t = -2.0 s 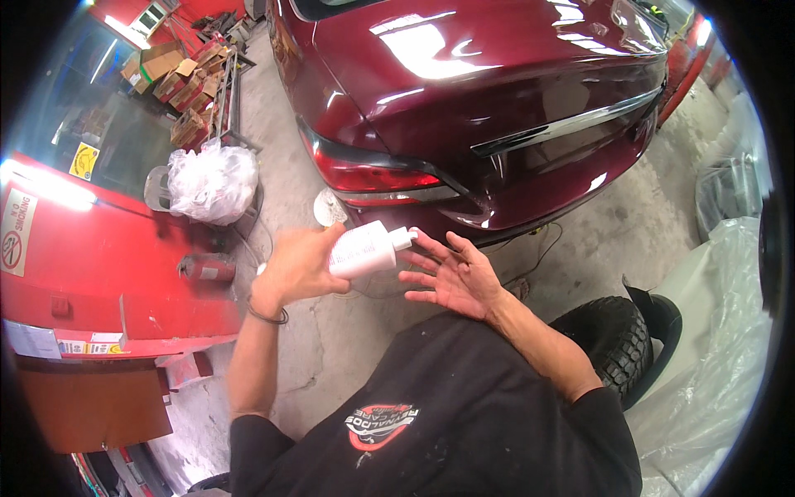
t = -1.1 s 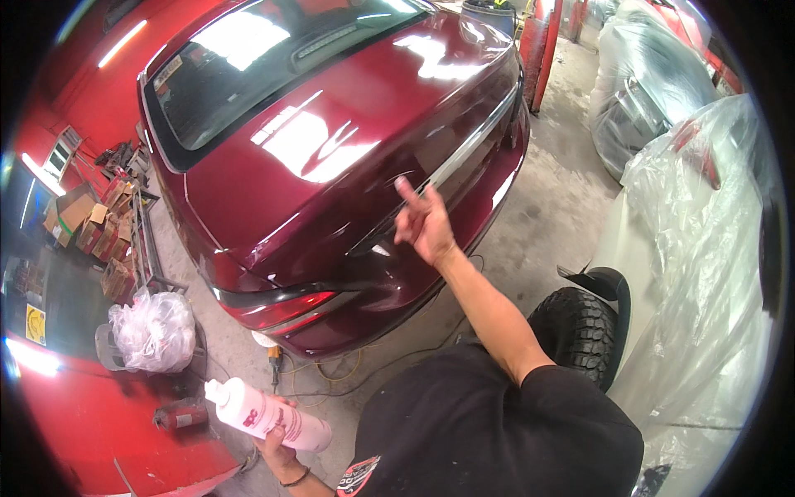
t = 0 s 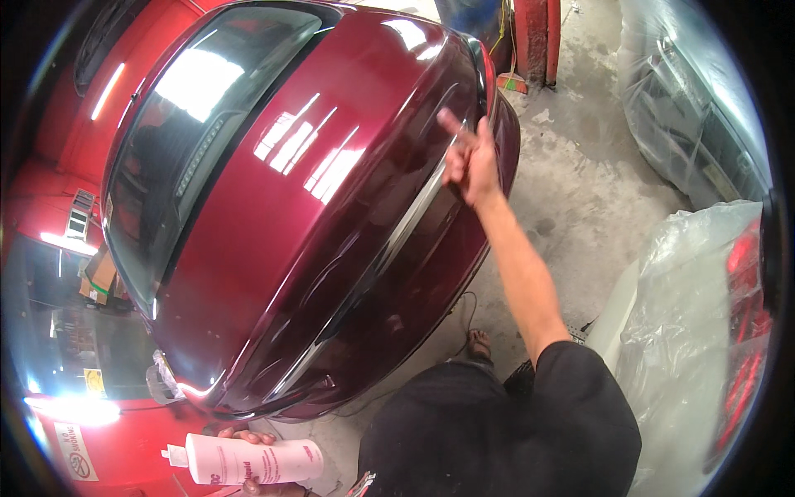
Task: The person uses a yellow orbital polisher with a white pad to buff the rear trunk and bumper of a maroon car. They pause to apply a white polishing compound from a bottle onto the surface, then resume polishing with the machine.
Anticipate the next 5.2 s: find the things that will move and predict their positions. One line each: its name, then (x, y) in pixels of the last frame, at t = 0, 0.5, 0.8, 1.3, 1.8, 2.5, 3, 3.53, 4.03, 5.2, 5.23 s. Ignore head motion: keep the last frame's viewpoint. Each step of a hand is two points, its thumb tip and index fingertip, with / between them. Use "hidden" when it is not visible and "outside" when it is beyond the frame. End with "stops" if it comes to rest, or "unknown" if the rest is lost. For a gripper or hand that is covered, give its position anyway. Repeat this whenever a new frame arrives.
white polishing compound bottle: (248, 461) (252, 451) (249, 440) (250, 442) (257, 453) (247, 470) (270, 477) (271, 495) (257, 495) (252, 463) (252, 463)
left hand: (249, 478)/(226, 425) (252, 473)/(225, 413) (240, 470)/(220, 404) (251, 468)/(227, 402) (259, 479)/(229, 416) (254, 489)/(234, 441) (279, 488)/(269, 461) outside/(268, 480) outside/(253, 476) (262, 478)/(251, 451) (262, 478)/(251, 451)
right hand: (488, 117)/(438, 117) (506, 145)/(461, 137) (493, 163)/(469, 155) (506, 59)/(470, 62) (513, 146)/(486, 150) (364, 234)/(385, 213) (270, 386)/(268, 352) (261, 402)/(246, 382) (278, 425)/(270, 409) (292, 449)/(289, 433) (292, 448)/(289, 433)

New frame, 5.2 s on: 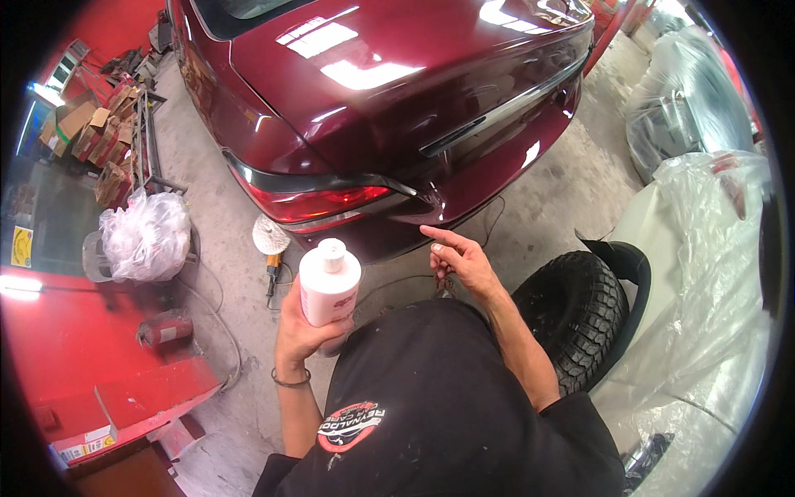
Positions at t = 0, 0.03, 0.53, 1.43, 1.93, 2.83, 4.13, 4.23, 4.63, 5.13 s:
white polishing compound bottle: (329, 296) (330, 295) (345, 293) (321, 255) (334, 269) (364, 251) (415, 198) (438, 184) (483, 168) (486, 178)
left hand: (351, 325)/(330, 272) (352, 325)/(331, 272) (360, 328)/(342, 273) (322, 287)/(314, 236) (336, 301)/(325, 253) (375, 276)/(364, 228) (437, 233)/(415, 188) (463, 220)/(437, 174) (513, 201)/(471, 154) (501, 206)/(475, 167)
right hand: (434, 248)/(422, 230) (434, 246)/(422, 228) (407, 277)/(387, 231) (400, 277)/(386, 222) (408, 265)/(386, 231) (462, 211)/(439, 192) (526, 150)/(499, 143) (541, 136)/(518, 128) (539, 97)/(533, 98) (503, 163)/(479, 171)

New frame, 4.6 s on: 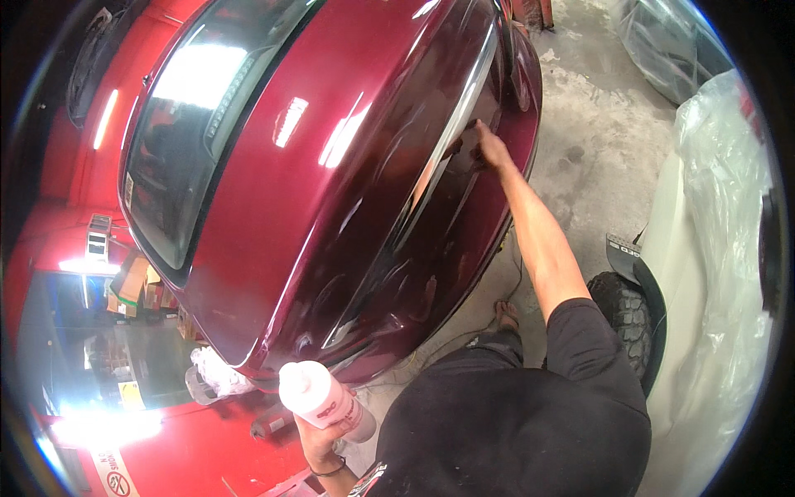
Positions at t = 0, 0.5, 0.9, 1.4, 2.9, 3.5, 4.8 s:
white polishing compound bottle: (325, 403) (381, 355) (392, 366) (387, 364) (384, 379) (357, 406) (410, 309)
left hand: (354, 423)/(327, 380) (394, 384)/(374, 342) (400, 388)/(386, 356) (399, 382)/(382, 346) (412, 390)/(378, 366) (379, 420)/(352, 391) (441, 330)/(403, 296)
right hand: (479, 128)/(478, 126) (433, 287)/(419, 295) (439, 317)/(417, 332) (437, 308)/(408, 320) (467, 234)/(445, 205) (416, 297)/(403, 267) (483, 122)/(480, 116)

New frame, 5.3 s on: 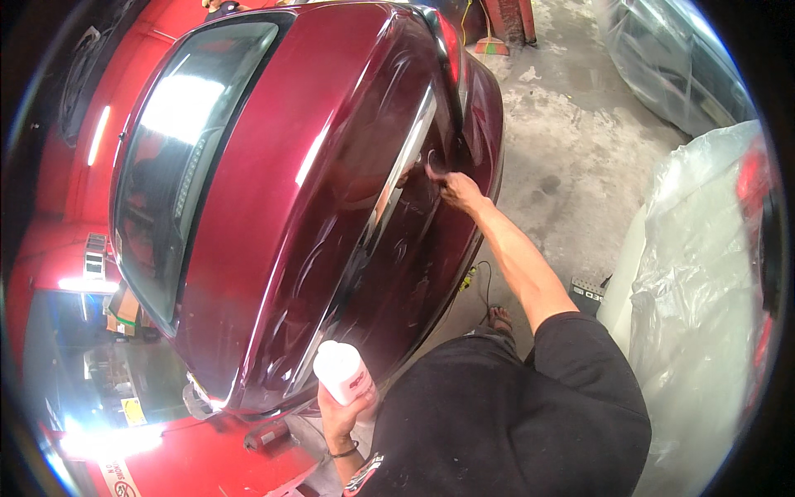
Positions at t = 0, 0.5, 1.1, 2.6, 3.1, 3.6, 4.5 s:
white polishing compound bottle: (347, 378) (336, 397) (327, 445) (284, 485) outside outside outside
left hand: (371, 393)/(341, 363) (361, 409)/(332, 382) (346, 452)/(318, 434) (303, 492)/(274, 467) outside outside outside
right hand: (448, 185)/(430, 163) (444, 210)/(432, 210) (386, 311)/(384, 298) (441, 330)/(458, 333) (514, 295)/(518, 296) (520, 287)/(520, 285) (520, 289)/(513, 281)

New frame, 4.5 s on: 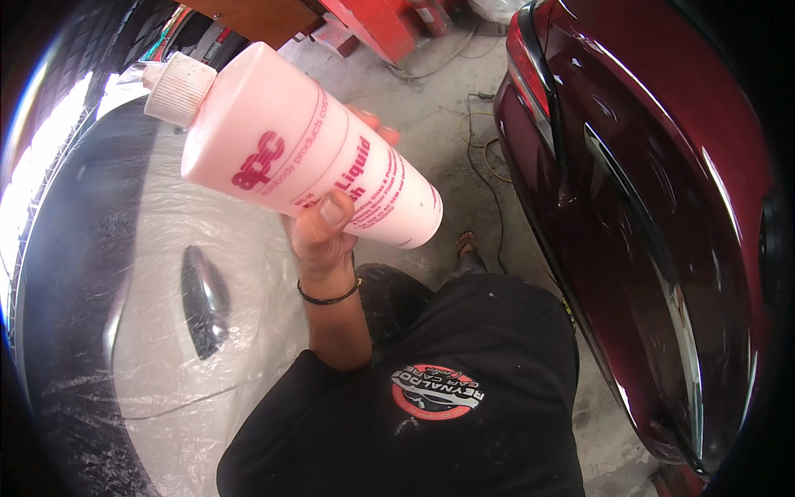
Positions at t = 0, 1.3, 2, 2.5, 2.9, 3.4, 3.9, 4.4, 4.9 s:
white polishing compound bottle: (311, 152) (295, 36) (306, 50) outside outside outside outside outside outside
left hand: (339, 198)/(320, 86) (308, 59)/(310, 33) (328, 73)/(323, 67) (318, 5)/(306, 4) outside outside outside outside outside
right hand: (551, 386)/(559, 378) (555, 182)/(602, 169) (424, 100)/(433, 79) (424, 48)/(436, 37) (431, 30)/(446, 22) (406, 10)/(420, 4) (415, 12)/(430, 7) (425, 21)/(443, 19) (469, 41)/(488, 46)

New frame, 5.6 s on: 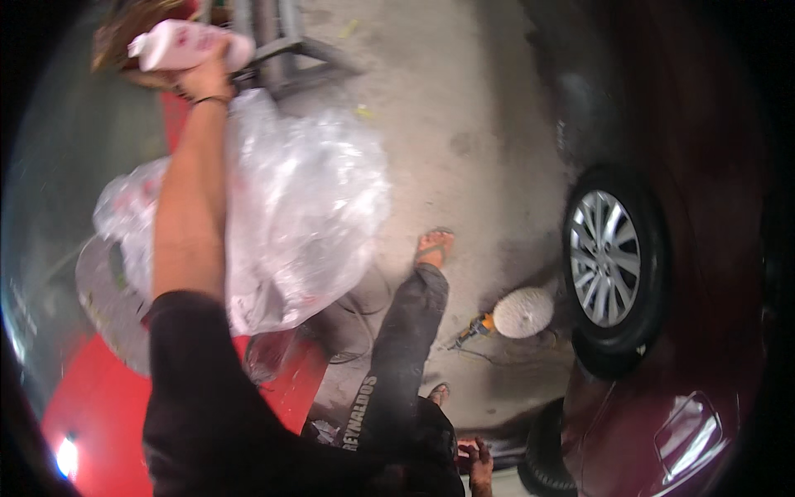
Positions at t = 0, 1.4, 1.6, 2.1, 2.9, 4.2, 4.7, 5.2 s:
yellow polisher with white pad: (494, 321) (491, 307) (499, 323) (457, 445) outside outside outside outside
left hand: (226, 39)/(190, 49) (523, 285)/(515, 259) (520, 315)/(521, 293) (462, 448)/(465, 445) outside outside outside outside
right hand: (472, 445)/(477, 437) (415, 431)/(431, 433) (410, 427)/(426, 430) (428, 452)/(450, 453) outside outside outside outside

